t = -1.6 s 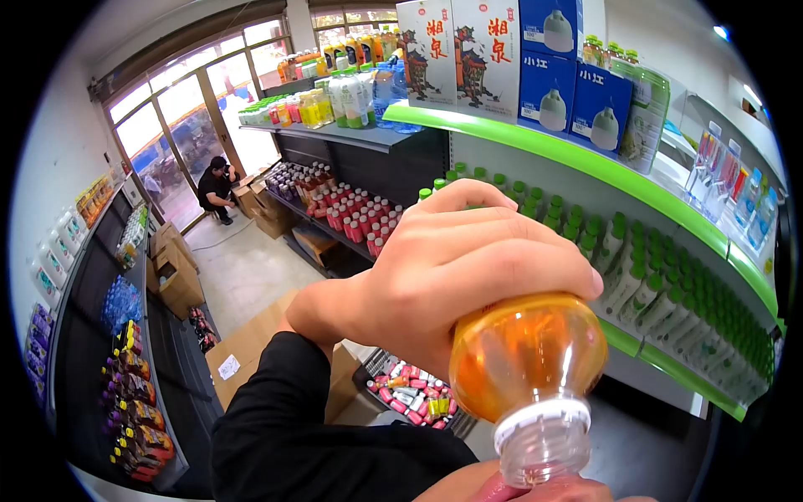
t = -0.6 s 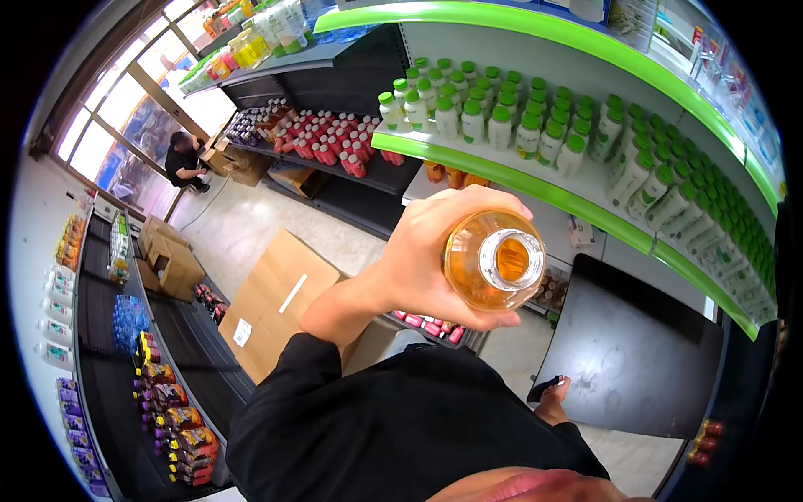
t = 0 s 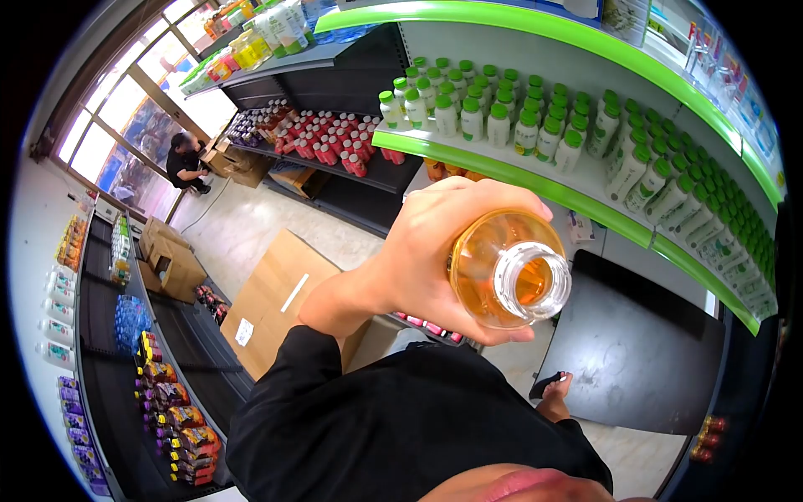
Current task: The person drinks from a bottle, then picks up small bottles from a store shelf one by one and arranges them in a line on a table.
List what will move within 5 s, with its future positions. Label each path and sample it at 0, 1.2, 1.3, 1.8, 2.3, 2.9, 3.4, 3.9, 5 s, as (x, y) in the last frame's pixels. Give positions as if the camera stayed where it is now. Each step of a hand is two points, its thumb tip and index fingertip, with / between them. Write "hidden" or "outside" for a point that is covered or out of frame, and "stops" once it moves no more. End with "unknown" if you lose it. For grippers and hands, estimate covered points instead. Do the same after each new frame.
amber drink bottle with yellow label: (504, 269) (494, 209) (484, 207) (440, 219) (441, 220) (432, 234) (426, 246) (424, 260) (443, 300)
white bottle cap: (563, 375) (563, 376) (563, 375) (563, 376) (563, 375) (563, 376) (563, 375) (562, 375) (573, 320)
left hand: (528, 328)/(541, 214) (511, 326)/(542, 141) (503, 295)/(541, 137) (398, 234)/(534, 146) (358, 250)/(528, 138) (328, 263)/(526, 144) (331, 289)/(526, 152) (322, 307)/(530, 164) (366, 332)/(535, 203)
right hand: (570, 371)/(563, 374) (570, 371)/(563, 374) (570, 371)/(563, 374) (570, 371)/(562, 374) (570, 371)/(563, 373) (569, 371)/(563, 374) (569, 371)/(562, 373) (569, 371)/(562, 374) (580, 323)/(580, 310)

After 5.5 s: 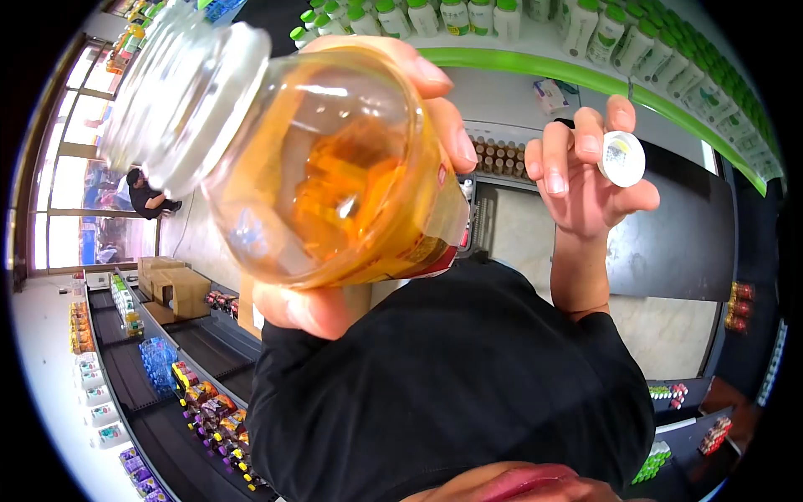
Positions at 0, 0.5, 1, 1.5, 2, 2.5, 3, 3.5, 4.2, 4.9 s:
amber drink bottle with yellow label: (329, 163) (311, 169) (288, 197) (268, 216) (287, 224) (295, 215) (303, 213) (300, 193) (259, 185) (47, 314)
white bottle cap: (622, 158) (593, 154) (558, 178) (539, 183) (527, 197) (535, 192) (535, 187) (531, 177) hidden hidden
left hand: (308, 386)/(430, 66) (285, 354)/(383, 59) (267, 355)/(326, 79) (275, 337)/(318, 120) (258, 343)/(314, 131) (269, 317)/(331, 116) (284, 311)/(357, 117) (308, 310)/(355, 117) (297, 124)/(247, 46) unknown
right hand: (660, 222)/(618, 117) (655, 205)/(578, 108) (638, 184)/(525, 158) (629, 154)/(492, 183) (594, 129)/(513, 239) (592, 137)/(519, 230) (606, 127)/(527, 222) (587, 143)/(503, 182) (447, 188)/(434, 194) (452, 194)/(438, 204)

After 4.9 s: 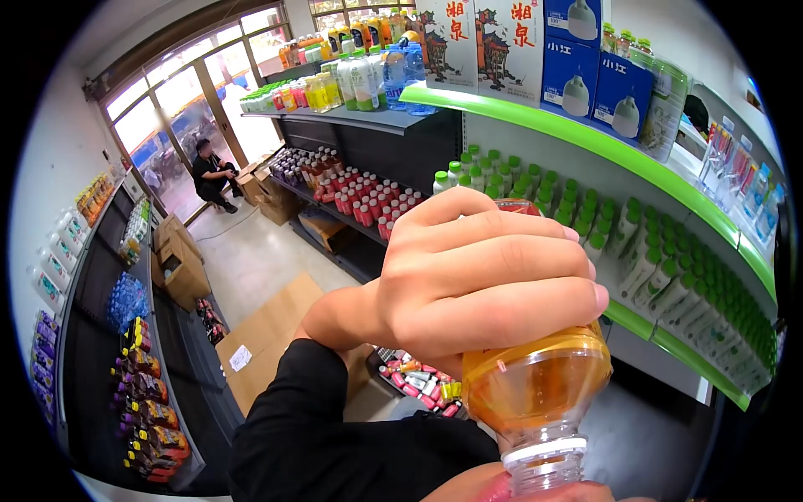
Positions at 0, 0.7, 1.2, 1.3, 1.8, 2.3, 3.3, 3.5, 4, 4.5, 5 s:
amber drink bottle with yellow label: (533, 345) (553, 361) (538, 418) (534, 430) (509, 313) (483, 314) (496, 274) (492, 275) (483, 284) (469, 312) (393, 369)
white bottle cap: hidden hidden hidden hidden hidden (518, 263) (506, 233) (503, 225) (496, 245) (490, 260) (428, 357)
left hand: (583, 333)/(578, 288) (607, 346)/(619, 307) (603, 391)/(617, 366) (596, 407)/(606, 371) (523, 370)/(539, 282) (491, 320)/(514, 285) (491, 268)/(538, 231) (474, 262)/(538, 230) (456, 261)/(527, 244) (475, 314)/(501, 264) (407, 374)/(419, 364)
right hand: (493, 375)/(479, 377) (486, 384)/(477, 379) (480, 387)/(470, 379) (478, 386)/(468, 378) (519, 340)/(524, 315) (516, 277)/(521, 240) (517, 219)/(498, 191) (514, 214)/(492, 180) (497, 221)/(476, 199) (462, 264)/(476, 261) (421, 354)/(428, 348)

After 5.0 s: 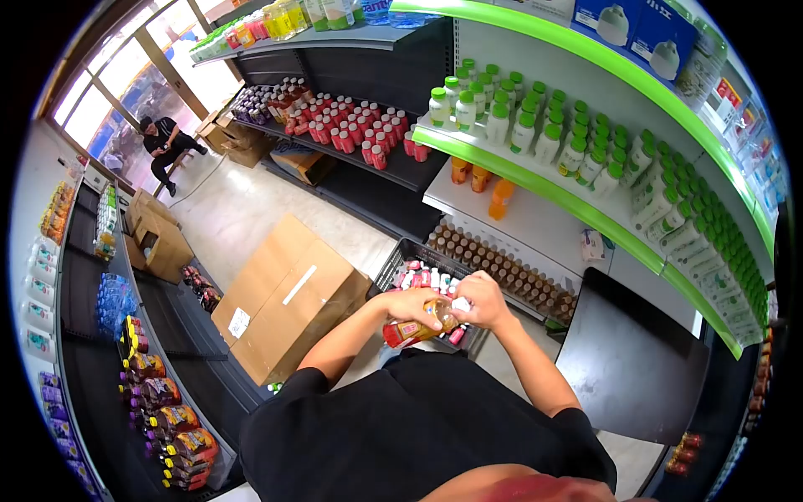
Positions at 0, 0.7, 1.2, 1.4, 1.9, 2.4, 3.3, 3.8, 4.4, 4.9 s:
amber drink bottle with yellow label: (420, 323) (368, 284) (362, 296) (368, 308) (377, 307) (370, 309) (305, 262) (303, 272) (301, 284) hidden
white bottle cap: (460, 307) hidden hidden hidden hidden hidden (300, 246) hidden hidden hidden
left hand: (438, 328)/(447, 312) (372, 300)/(371, 277) (364, 312)/(374, 297) (373, 323)/(382, 303) (378, 325)/(387, 306) (372, 322)/(382, 309) (316, 258)/(310, 255) (311, 271)/(309, 268) (318, 276)/(316, 272) (318, 287)/(317, 283)
right hand: (453, 306)/(459, 297) (380, 272)/(395, 288) (382, 291)/(387, 305) (392, 302)/(396, 319) (395, 301)/(401, 319) (391, 301)/(398, 318) (425, 338)/(428, 344) (430, 400)/(432, 409) (441, 380)/(440, 387) (454, 410)/(449, 417)

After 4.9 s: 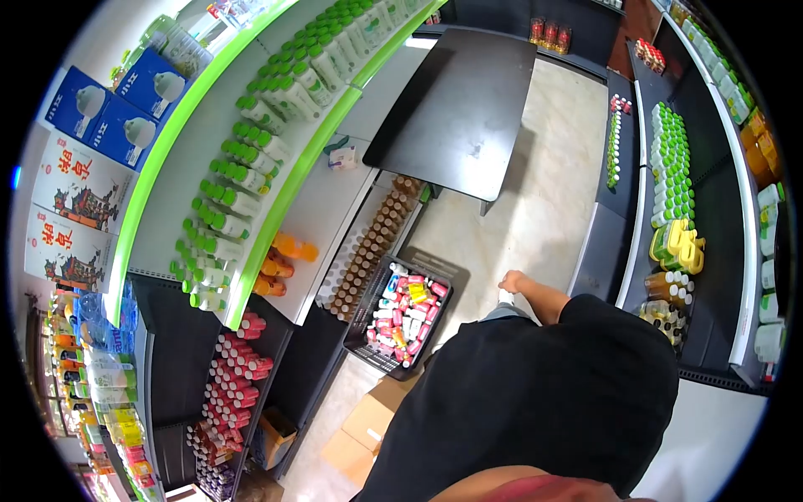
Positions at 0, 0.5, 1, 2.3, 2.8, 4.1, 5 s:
left hand: (378, 427)/(376, 428) (407, 403)/(404, 404) (458, 304)/(454, 304) (575, 124)/(573, 125) (571, 114)/(570, 115) (547, 39)/(545, 43) (565, 9)/(564, 11)
right hand: (498, 285)/(507, 289) (512, 281)/(518, 287) (567, 265)/(569, 276) (631, 171)/(626, 163) (638, 126)/(636, 126) (616, 67)/(615, 68) (608, 44)/(606, 46)

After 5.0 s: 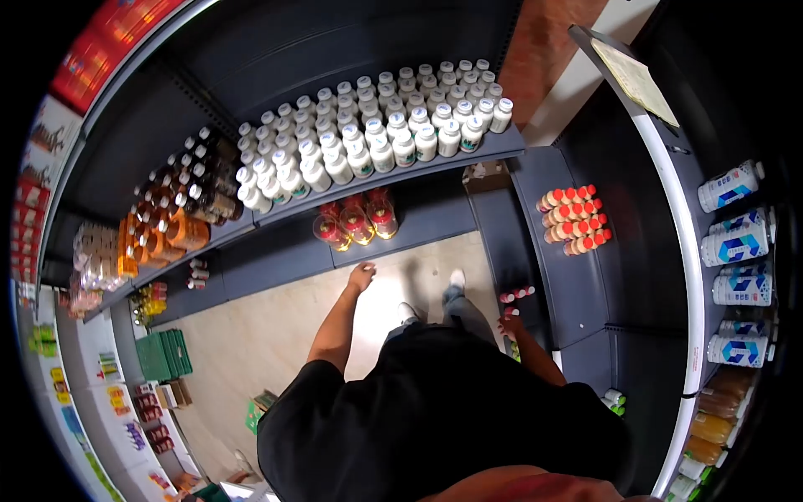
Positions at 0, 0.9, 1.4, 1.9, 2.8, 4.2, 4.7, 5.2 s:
small white bottle with teal label: (470, 133) (473, 132) (491, 172) (486, 246) (491, 401) outside outside outside
left hand: (375, 269)/(375, 265) (480, 172)/(465, 137) (490, 180)/(488, 157) (499, 231)/(491, 242) (510, 408)/(503, 418) outside outside outside
right hand: (499, 316)/(496, 320) (480, 127)/(486, 112) (510, 166)/(518, 157) (517, 239)/(510, 256) (482, 426)/(471, 421) outside outside outside

